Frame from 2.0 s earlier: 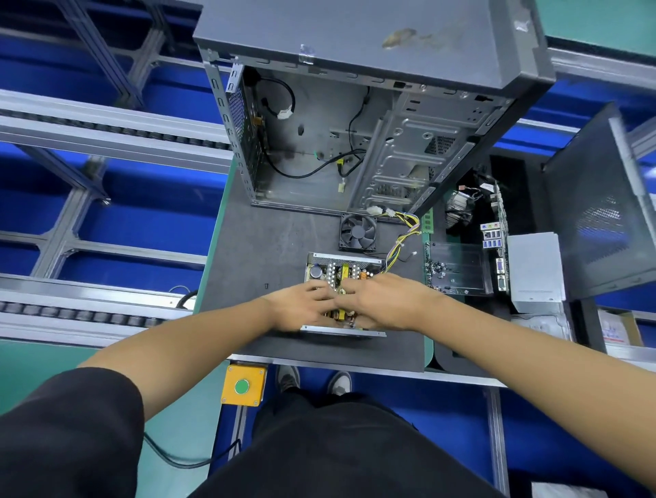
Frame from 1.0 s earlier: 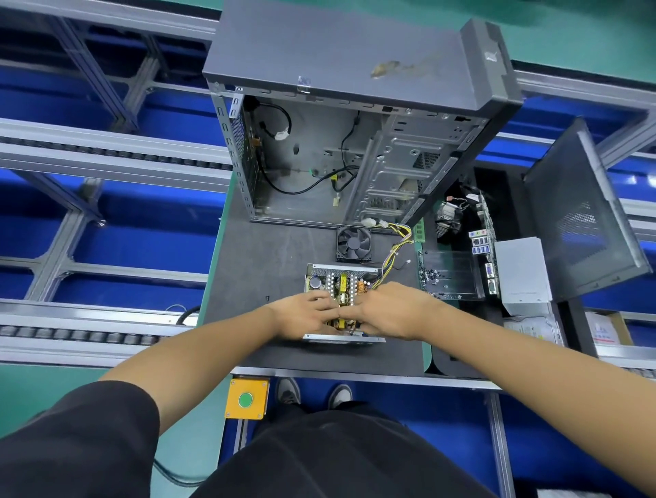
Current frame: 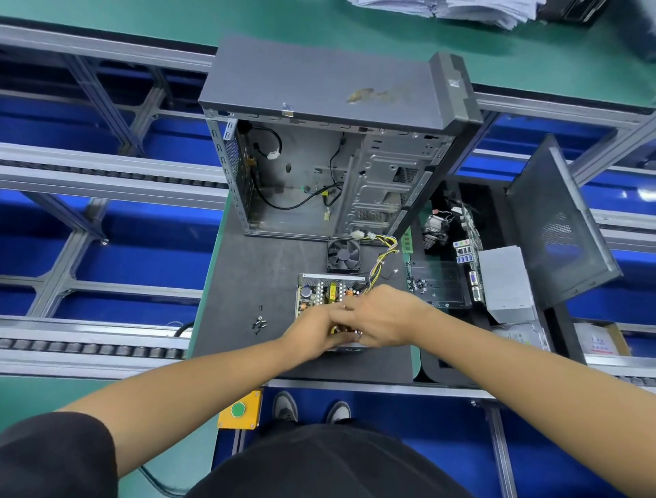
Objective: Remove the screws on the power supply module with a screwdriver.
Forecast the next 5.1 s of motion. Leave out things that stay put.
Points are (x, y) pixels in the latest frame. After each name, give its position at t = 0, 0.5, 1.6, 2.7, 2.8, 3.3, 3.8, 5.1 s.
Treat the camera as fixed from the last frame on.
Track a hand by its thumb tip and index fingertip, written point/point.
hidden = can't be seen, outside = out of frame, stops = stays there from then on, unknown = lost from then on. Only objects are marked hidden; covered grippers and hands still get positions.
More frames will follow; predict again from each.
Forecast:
left hand: (359, 337)/(354, 326) (347, 338)/(336, 344) (355, 342)/(346, 334) (356, 337)/(345, 338) (348, 336)/(344, 338) (340, 337)/(333, 342) (350, 333)/(344, 322) (362, 333)/(349, 322)
right hand: (353, 329)/(341, 315) (338, 328)/(339, 314) (342, 337)/(341, 325) (342, 328)/(345, 315) (346, 320)/(353, 310) (337, 327)/(338, 315) (340, 323)/(353, 316) (352, 321)/(366, 312)

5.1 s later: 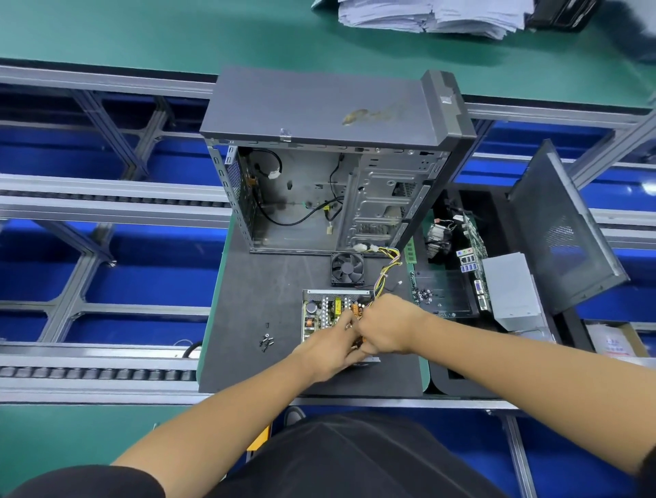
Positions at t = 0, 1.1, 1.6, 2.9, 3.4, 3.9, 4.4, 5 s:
orange and black screwdriver: hidden (344, 300) (334, 307) (334, 300) (333, 302) (331, 319) (332, 318) (324, 324)
small metal screw: hidden hidden hidden hidden (258, 334) (287, 314) (288, 314) (286, 323)
left hand: (370, 349)/(356, 338) (333, 317)/(298, 307) (338, 314)/(302, 298) (259, 350)/(259, 342) (251, 332)/(256, 331) (282, 310)/(285, 307) (282, 315)/(287, 312) (279, 325)/(285, 323)
right hand: (359, 337)/(373, 326) (345, 322)/(357, 322) (343, 318)/(350, 325) (352, 310)/(353, 316) (351, 312)/(346, 312) (350, 323)/(341, 317) (350, 321)/(343, 318) (341, 328)/(336, 316)

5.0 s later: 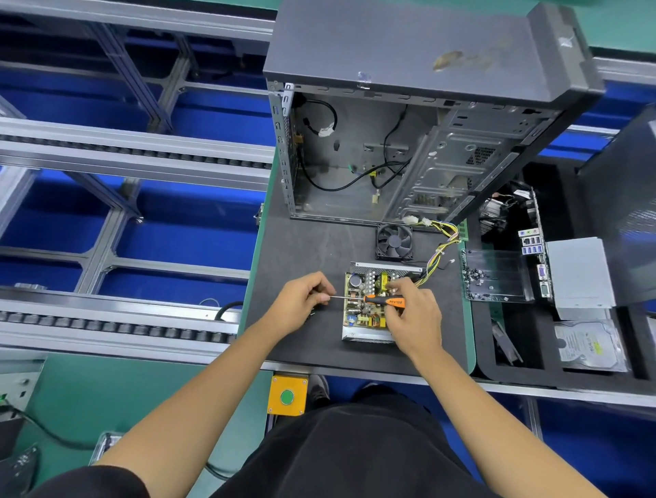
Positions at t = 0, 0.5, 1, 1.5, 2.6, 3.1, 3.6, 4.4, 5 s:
orange and black screwdriver: (373, 300) (377, 298) (378, 300) (384, 299) (362, 302) (350, 311) (348, 302) stops
small metal screw: (330, 296) (341, 308) (347, 317) (349, 318) hidden hidden hidden hidden hidden
left hand: (323, 297)/(330, 295) (336, 314)/(340, 305) (347, 321)/(343, 308) (348, 321)/(341, 310) (349, 323)/(339, 305) (345, 327)/(340, 311) (344, 327)/(340, 305) (342, 325)/(338, 296) (343, 322)/(336, 301)
right hand: (392, 306)/(387, 292) (387, 297)/(394, 293) (385, 301)/(389, 295) (390, 300)/(389, 288) (363, 303)/(365, 295) (349, 310)/(354, 307) (349, 304)/(355, 302) (354, 305)/(356, 295) (343, 302)/(348, 294)

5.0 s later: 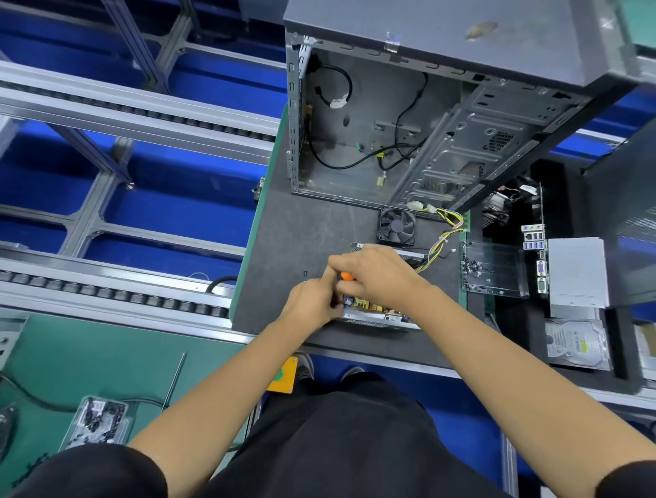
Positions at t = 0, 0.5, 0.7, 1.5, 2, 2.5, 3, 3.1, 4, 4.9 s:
open power supply module: (376, 293) (378, 294) (377, 294) (379, 302) (381, 305) (382, 302) (383, 300) (384, 299) (384, 299) (385, 292)
left hand: (338, 303)/(334, 281) (341, 305)/(331, 281) (341, 305)/(329, 282) (342, 295)/(339, 288) (348, 302)/(351, 297) (346, 298)/(349, 292) (342, 295)/(348, 295) (342, 298)/(343, 292) (348, 300)/(350, 294) (352, 303)/(351, 291)
right hand: (343, 281)/(348, 274) (347, 285)/(351, 278) (347, 284)/(350, 277) (352, 290)/(343, 277) (356, 296)/(345, 291) (348, 286)/(338, 277) (349, 292)/(344, 285) (344, 292)/(344, 281) (344, 288)/(336, 280) (349, 295)/(345, 272)

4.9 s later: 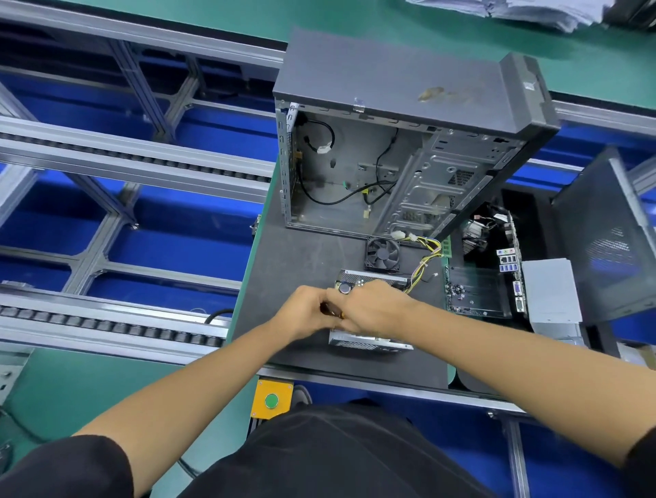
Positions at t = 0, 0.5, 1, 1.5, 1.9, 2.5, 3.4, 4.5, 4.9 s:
orange and black screwdriver: hidden hidden hidden hidden hidden (338, 286) (352, 274) (364, 245) (357, 252)
left hand: (342, 326)/(340, 314) (340, 324)/(340, 314) (337, 322)/(335, 316) (339, 323)/(335, 314) (323, 318)/(330, 302) (295, 326)/(290, 317) (309, 298)/(311, 297) (351, 307)/(356, 302) (365, 309)/(366, 310)
right hand: (337, 317)/(334, 296) (338, 309)/(339, 297) (339, 311)/(339, 299) (337, 309)/(338, 297) (334, 305)/(322, 293) (340, 288)/(341, 282) (359, 270)/(365, 265) (366, 256)/(366, 244) (362, 259)/(360, 250)

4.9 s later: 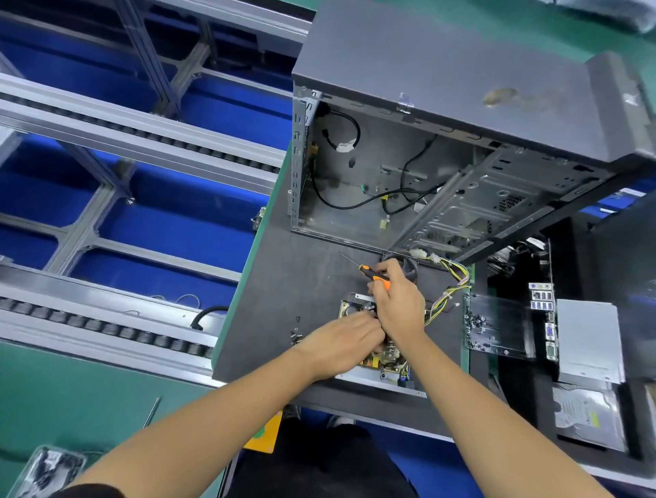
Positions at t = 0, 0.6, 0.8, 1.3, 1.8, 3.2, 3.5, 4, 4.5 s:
orange and black screwdriver: (372, 274) (377, 275) (375, 281) (376, 283) (374, 286) (370, 296) (368, 295) (364, 292) (359, 283)
small metal screw: hidden (315, 297) (317, 285) (325, 292) (330, 297) hidden hidden hidden hidden
left hand: (375, 342)/(376, 343) (313, 300)/(311, 299) (314, 296)/(313, 293) (320, 294)/(321, 295) (324, 301)/(325, 300) (321, 304)/(323, 298) (321, 302)/(324, 297) (322, 299)/(326, 295) (352, 298)/(354, 292)
right hand: (378, 283)/(376, 271) (393, 285)/(385, 276) (389, 287)/(382, 279) (389, 283)/(381, 278) (388, 285)/(379, 276) (375, 297)/(375, 293) (374, 297)/(374, 295) (364, 294)/(366, 292) (346, 292)/(356, 269)

